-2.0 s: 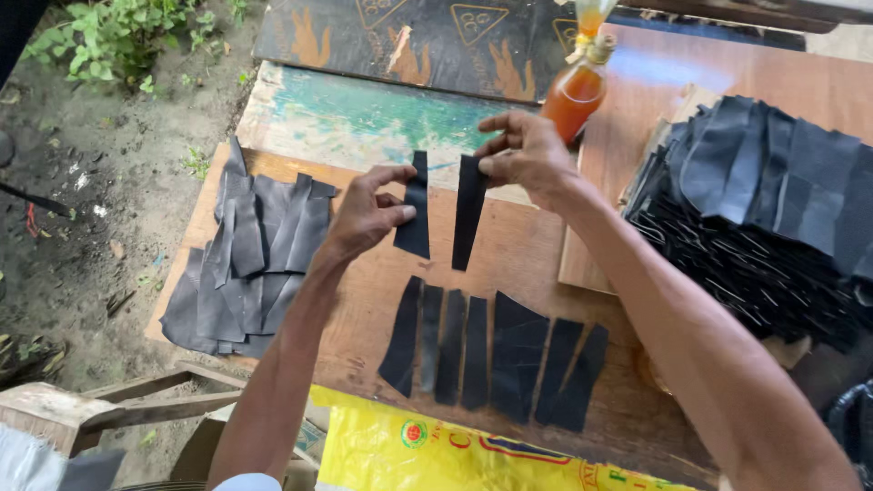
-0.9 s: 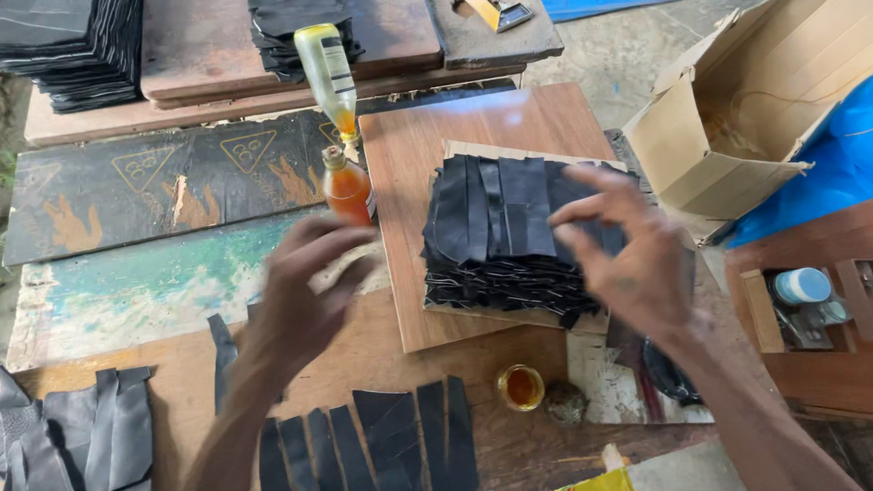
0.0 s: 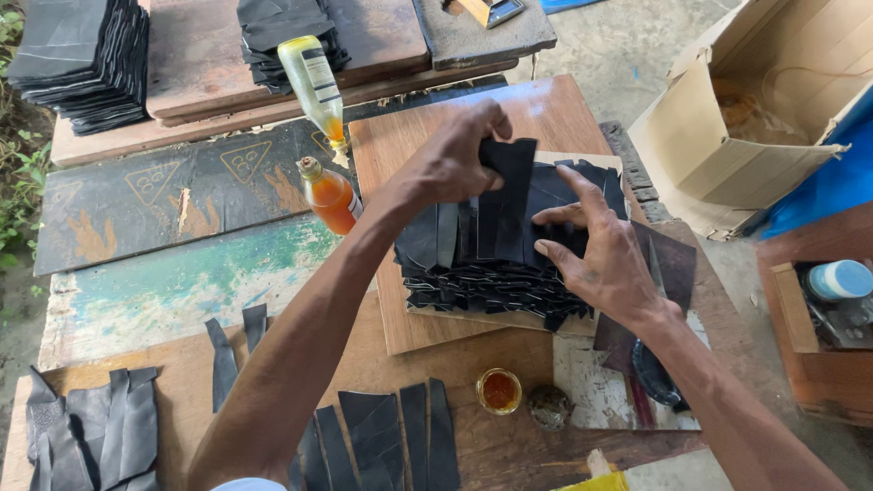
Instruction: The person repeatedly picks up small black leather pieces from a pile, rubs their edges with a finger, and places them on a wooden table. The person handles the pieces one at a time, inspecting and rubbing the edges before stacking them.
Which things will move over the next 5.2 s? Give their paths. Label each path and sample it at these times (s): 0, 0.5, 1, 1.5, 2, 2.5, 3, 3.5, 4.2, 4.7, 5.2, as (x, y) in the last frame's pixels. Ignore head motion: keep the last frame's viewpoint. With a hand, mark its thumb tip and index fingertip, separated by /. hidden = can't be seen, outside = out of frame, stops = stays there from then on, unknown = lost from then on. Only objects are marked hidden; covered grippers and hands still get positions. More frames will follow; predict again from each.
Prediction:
rectangular black leather piece: (503, 199) (380, 300) (379, 430) (404, 420) (428, 425) (437, 432) (421, 412) (404, 398) (403, 397) (391, 382) (376, 371)
left hand: (508, 187)/(510, 130) (364, 322)/(345, 258) (371, 446)/(355, 382) (397, 437)/(392, 388) (424, 467)/(413, 385) (434, 482)/(422, 389) (423, 457)/(404, 370) (417, 461)/(383, 355) (412, 473)/(384, 354) (406, 453)/(365, 344) (402, 435)/(343, 341)
right hand: (537, 247)/(561, 167) (552, 376)/(518, 356) (538, 427)/(500, 413) (538, 416)/(509, 407) (488, 416)/(484, 403) (455, 416)/(451, 369) (445, 433)/(435, 410) (452, 422)/(434, 412) (448, 411)/(424, 402) (446, 433)/(418, 435) (469, 455)/(452, 423)

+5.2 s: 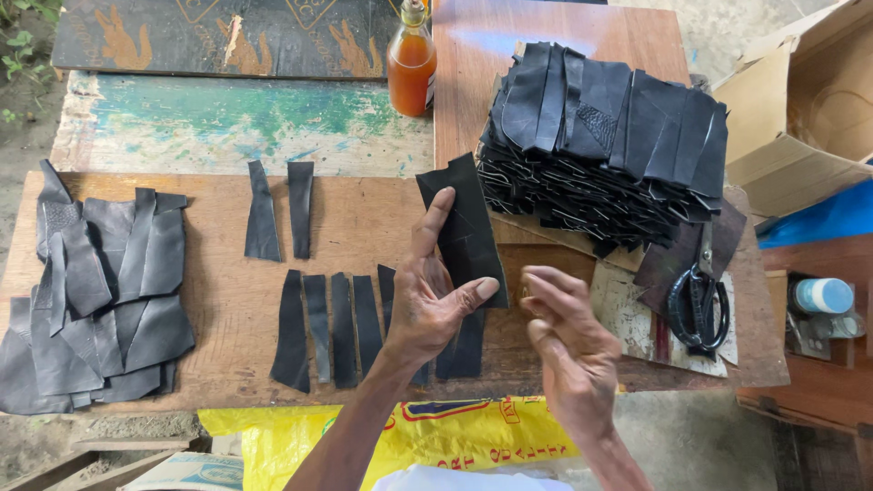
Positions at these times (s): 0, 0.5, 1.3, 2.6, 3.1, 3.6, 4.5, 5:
rectangular black leather piece: (465, 233) (449, 230) (457, 268) (512, 310) (495, 288) (486, 276) (461, 254) (458, 258)
left hand: (498, 287)/(445, 193) (489, 270)/(433, 186) (440, 267)/(393, 203) (523, 340)/(517, 259) (507, 314)/(494, 238) (502, 304)/(483, 225) (478, 278)/(445, 206) (478, 281)/(443, 209)
right hand: (536, 329)/(539, 292) (542, 321)/(518, 332) (583, 316)/(562, 311) (549, 284)/(554, 245) (534, 311)/(533, 279) (528, 322)/(523, 277) (498, 331)/(511, 302) (502, 321)/(500, 271)

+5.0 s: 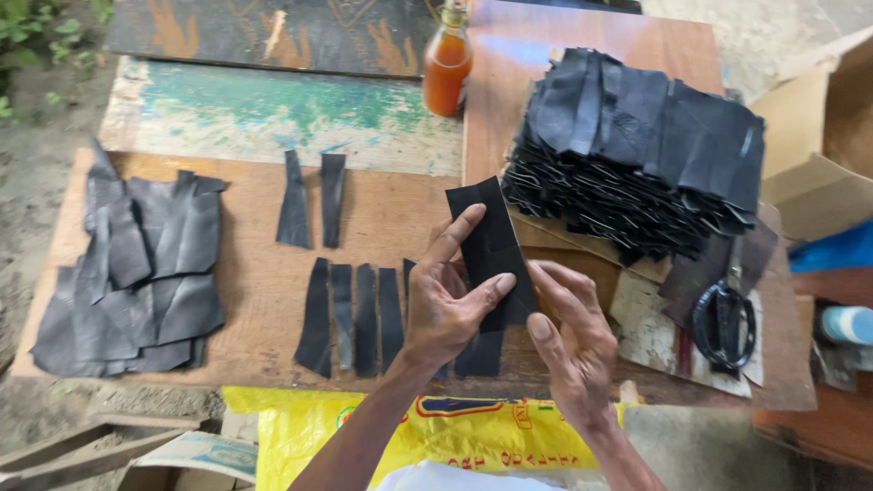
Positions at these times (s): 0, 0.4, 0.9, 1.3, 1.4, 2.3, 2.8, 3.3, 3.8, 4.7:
rectangular black leather piece: (492, 254) (444, 246) (413, 243) (382, 210) (387, 194) (374, 189) stops
wide notched black leather piece: (689, 136) (689, 136) (689, 136) (689, 136) (689, 136) (689, 136) (689, 136) (689, 136) (689, 136) (708, 21)
left hand: (511, 277)/(481, 205) (466, 266)/(424, 206) (431, 257)/(385, 204) (370, 308)/(359, 253) (380, 320)/(372, 268) (279, 243)/(252, 217) (433, 162)/(437, 166) (701, 134)/(712, 83) (693, 154)/(695, 109) outside
right hand: (535, 317)/(534, 269) (497, 333)/(505, 295) (459, 312)/(488, 258) (430, 186)/(459, 131) (417, 158)/(443, 108) (388, 156)/(390, 107) (798, 182)/(846, 145) (775, 172)/(834, 116) (810, 176)/(871, 139) (747, 179)/(800, 131)

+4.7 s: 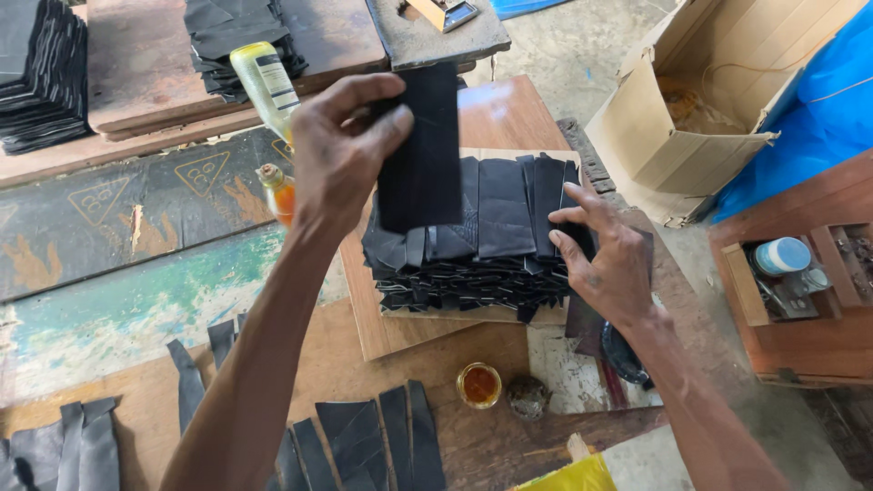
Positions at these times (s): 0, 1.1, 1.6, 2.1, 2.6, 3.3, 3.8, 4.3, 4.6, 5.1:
wide notched black leather piece: (419, 147) (326, 423) (346, 417) (387, 422) (409, 429) (387, 410) (371, 396) (354, 383) (355, 387) (336, 381)
left hand: (409, 116)/(399, 76) (338, 433)/(317, 379) (362, 431)/(345, 390) (404, 438)/(389, 374) (435, 454)/(413, 377) (416, 431)/(390, 359) (416, 428)/(370, 348) (399, 408)/(349, 338) (401, 413)/(349, 341) (384, 397)/(327, 342)
right hand: (554, 233)/(569, 183) (515, 425)/(480, 411) (512, 414)/(484, 409) (489, 430)/(472, 419) (453, 386)/(449, 336) (460, 412)/(433, 408) (444, 416)/(432, 372) (425, 443)/(418, 402) (408, 450)/(410, 391) (409, 450)/(413, 418)

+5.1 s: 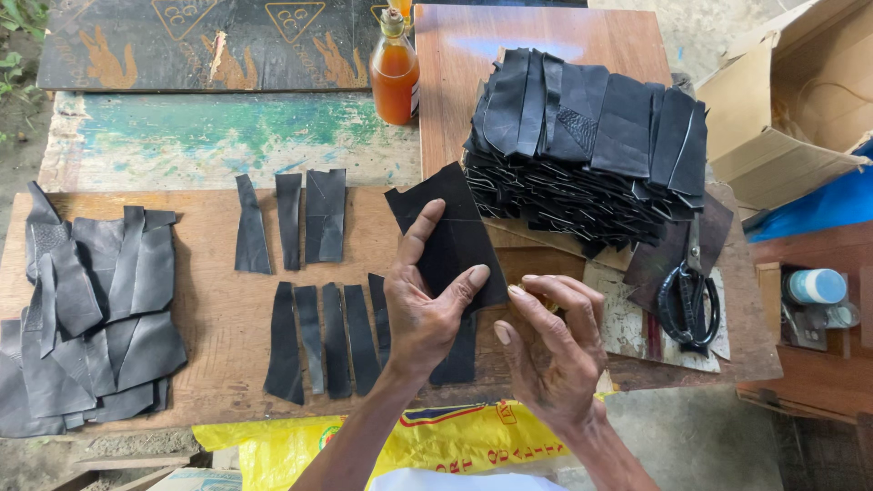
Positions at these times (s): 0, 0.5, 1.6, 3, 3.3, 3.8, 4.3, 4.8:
wide notched black leather piece: (449, 240) (445, 264) (489, 302) (452, 271) (438, 279) (363, 296) (310, 314) (296, 317)
left hand: (487, 270)/(442, 205) (458, 295)/(411, 205) (480, 299)/(476, 261) (480, 299)/(441, 218) (463, 308)/(424, 223) (390, 319)/(333, 241) (339, 333)/(275, 259) (324, 329)/(258, 268)
right hand: (496, 324)/(512, 295) (579, 334)/(555, 314) (577, 337)/(568, 324) (508, 347)/(509, 306) (497, 333)/(490, 281) (404, 370)/(412, 313) (367, 383)/(374, 338) (344, 371)/(353, 348)

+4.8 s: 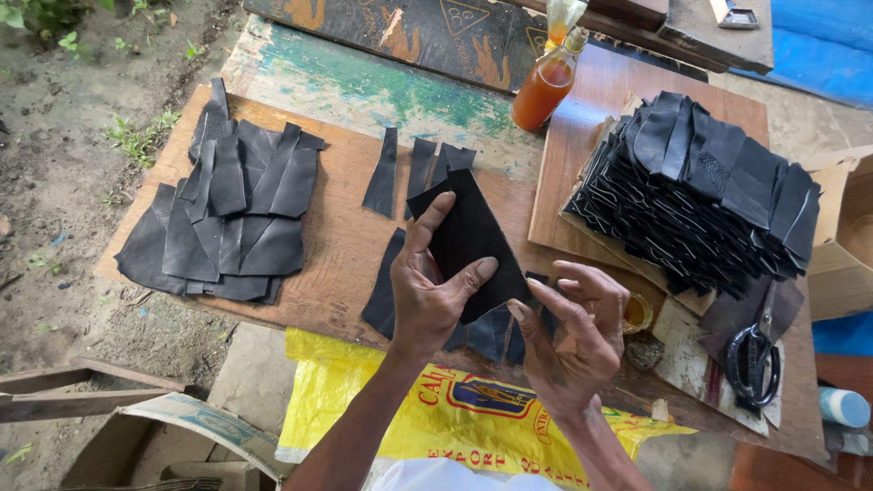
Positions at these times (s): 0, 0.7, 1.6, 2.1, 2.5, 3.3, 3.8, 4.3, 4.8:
wide notched black leather piece: (469, 247) (516, 164) (499, 199) (529, 195) stops
long wedge-shaped black leather strip: (790, 202) (790, 202) (790, 202) (790, 202) (790, 202) (790, 202) (814, 217) (842, 134) (785, 146)
triangular black leather piece: (805, 222) (805, 222) (805, 222) (805, 222) (805, 222) (805, 222) (805, 222) (805, 222) (829, 233)
left hand: (495, 263)/(452, 196) (493, 293)/(472, 241) (448, 290)/(439, 253) (443, 231)/(434, 207) (764, 151)/(774, 142) (776, 223)/(812, 183) (784, 222)/(846, 179) (867, 119)/outside (806, 129)/(819, 104)
right hand: (508, 301)/(532, 281) (553, 166)/(598, 122) (509, 179)/(541, 130) (556, 214)/(549, 193) outside (808, 244)/outside (801, 246)/outside (811, 221)/(864, 178) (843, 210)/outside

